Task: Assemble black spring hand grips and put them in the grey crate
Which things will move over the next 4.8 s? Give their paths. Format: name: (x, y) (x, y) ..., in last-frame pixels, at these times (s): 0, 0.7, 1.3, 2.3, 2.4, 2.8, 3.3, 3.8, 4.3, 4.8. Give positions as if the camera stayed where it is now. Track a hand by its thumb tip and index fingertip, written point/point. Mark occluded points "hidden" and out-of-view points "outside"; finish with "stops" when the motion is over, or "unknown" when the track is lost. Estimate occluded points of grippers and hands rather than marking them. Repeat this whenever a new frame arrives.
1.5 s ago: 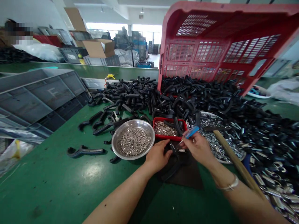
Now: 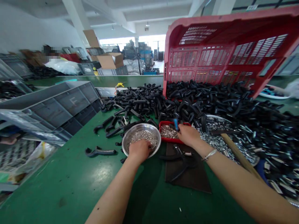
blue-handled awl: (176, 125) (165, 129) stops
left hand: (150, 148)/(150, 147) (147, 140)/(146, 140) (154, 140)/(153, 141) (177, 155)/(174, 154) (177, 155)/(174, 154) (177, 156)/(174, 154) (178, 155)/(176, 154) (181, 148)/(177, 155) (179, 151)/(180, 149) (175, 153)/(177, 150)
right hand: (178, 130)/(178, 128) (149, 139)/(151, 139) (160, 137)/(162, 140) (194, 152)/(192, 152) (193, 152)/(193, 153) (192, 152)/(193, 155) (195, 154)/(191, 150) (182, 155)/(179, 152) (190, 156)/(189, 156) (186, 158)/(183, 157)

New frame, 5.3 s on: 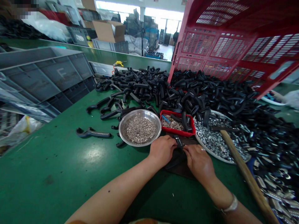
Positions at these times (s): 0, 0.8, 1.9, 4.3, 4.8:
black spring hand grip: (178, 153) (176, 153) (188, 156) (185, 154) (185, 154)
left hand: (175, 146)/(176, 146) (172, 147)/(174, 146) (182, 150)/(183, 149) (181, 164)/(178, 144) (180, 165)/(179, 145)
right hand: (185, 150)/(183, 149) (187, 151)/(182, 150) (197, 166)/(191, 156) unknown

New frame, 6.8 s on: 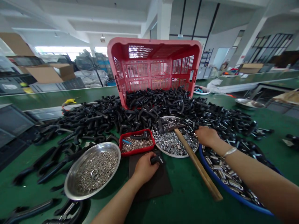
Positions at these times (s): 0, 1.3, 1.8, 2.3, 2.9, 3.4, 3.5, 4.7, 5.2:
black plastic slotted handle: (156, 160) (165, 140) (150, 165) (150, 166) (149, 170) (146, 177) (147, 173) (148, 170) (144, 171)
steel coil spring: hidden (182, 143) (156, 155) (156, 157) (153, 150) (157, 154) (157, 152) (151, 155) (143, 154)
left hand: (157, 162)/(157, 159) (172, 142)/(170, 140) (153, 154)/(154, 156) (153, 156)/(153, 157) (152, 161)/(154, 161) (150, 166)/(160, 168) (148, 160)/(159, 164) (147, 154)/(152, 158) (146, 152)/(149, 156)
right hand: (197, 135)/(196, 137) (184, 144)/(180, 141) (159, 155)/(158, 153) (159, 156)/(160, 154) (154, 150)/(152, 149) (156, 154)/(153, 154) (157, 152)/(154, 150) (152, 157)/(148, 154) (169, 147)/(166, 144)

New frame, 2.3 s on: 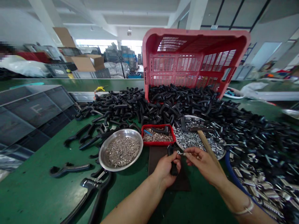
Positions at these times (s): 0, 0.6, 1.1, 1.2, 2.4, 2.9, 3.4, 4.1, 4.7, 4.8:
black plastic slotted handle: (172, 161) (171, 164) (170, 169) (171, 166) (170, 163) (166, 163) (167, 162) (167, 161) (162, 156) (161, 155)
steel coil spring: (181, 153) (180, 145) (183, 150) (182, 149) (176, 151) (166, 147) (166, 147) (166, 147) (165, 143) (163, 142)
adjusting screw with black knob: hidden hidden hidden hidden hidden hidden (212, 133) (189, 136) (165, 158) (164, 157)
left hand: (175, 151)/(176, 153) (175, 156)/(177, 156) (176, 160)/(185, 164) (173, 154)/(184, 160) (170, 148)/(174, 153) (170, 146)/(171, 150) (170, 145)/(172, 152) (169, 146)/(172, 151) (156, 147)/(166, 159) (155, 149)/(164, 159)
right hand: (185, 153)/(185, 151) (182, 146)/(178, 144) (182, 150)/(178, 150) (183, 148)/(178, 146) (177, 153)/(172, 149) (193, 147)/(189, 143) (211, 136)/(208, 135) (197, 139)/(196, 134) (178, 171)/(166, 162) (178, 174)/(166, 165)

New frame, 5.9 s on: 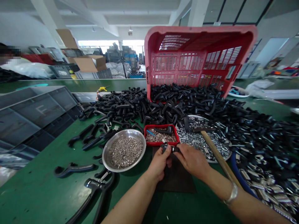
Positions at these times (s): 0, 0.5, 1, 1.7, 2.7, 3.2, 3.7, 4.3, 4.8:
wooden-handled hammer: (219, 157) (219, 157) (219, 157) (219, 157) (227, 160) (240, 165) (220, 176) (229, 160) (231, 159)
black plastic slotted handle: (169, 151) (170, 152) (172, 157) (169, 161) (169, 161) (169, 165) (169, 161) (169, 159) (173, 156)
steel coil spring: (165, 144) (166, 145) (173, 146) (180, 163) (180, 163) (180, 163) (180, 163) (178, 156) (178, 151)
adjusting screw with black knob: (175, 149) (175, 150) (178, 159) (171, 169) (171, 169) (170, 169) (172, 169) (175, 165) hidden
left hand: (172, 146)/(171, 151) (171, 145)/(170, 151) (185, 164)/(177, 158) (170, 149)/(166, 142) (174, 152)/(171, 151) (175, 159)/(172, 156) (175, 175)/(168, 155) (177, 171)/(165, 153) (163, 148)/(157, 143)
right hand: (177, 148)/(177, 152) (176, 150)/(177, 154) (181, 152)/(181, 172) (202, 157)/(203, 155) (218, 158)/(218, 151) (224, 159)/(219, 155) (221, 193)/(213, 168) (225, 161)/(223, 151) (175, 144)/(174, 147)

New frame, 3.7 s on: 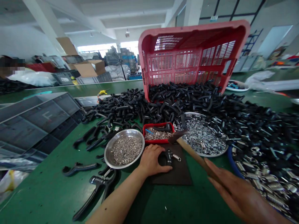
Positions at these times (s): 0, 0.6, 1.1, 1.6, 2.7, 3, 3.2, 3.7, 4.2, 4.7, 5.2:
wooden-handled hammer: (202, 163) (220, 151) (210, 148) stops
black plastic slotted handle: (166, 156) (166, 154) (168, 151) (166, 156) (172, 152) (171, 154) (171, 156) (172, 159) (172, 166) (170, 161) (171, 163)
steel coil spring: (177, 157) (174, 151) (173, 146) (173, 142) (179, 141) (177, 142) (176, 144) (173, 145) (169, 150) (171, 152) (172, 152)
black plastic hooked handle: hidden hidden hidden hidden (160, 138) (160, 139) (162, 141) (165, 147) (164, 152) (163, 158) (161, 164)
left hand: (172, 168)/(165, 151) (173, 165)/(162, 149) (159, 144)/(154, 140) (123, 131)/(119, 131) (161, 135)/(166, 135) (162, 137)/(165, 136) (163, 139)/(168, 142) (166, 142)/(168, 148) (175, 153)/(166, 150) (178, 170)/(165, 142) (169, 143)/(163, 134)
right hand: (212, 181)/(204, 159) (219, 153)/(218, 144) (170, 140)/(169, 142) (168, 144)/(168, 147) (173, 144)/(175, 144) (171, 144)/(173, 146) (170, 146)/(171, 145) (169, 148)/(167, 149) (166, 148)/(165, 154) (170, 133)/(171, 136) (166, 132)/(165, 132)

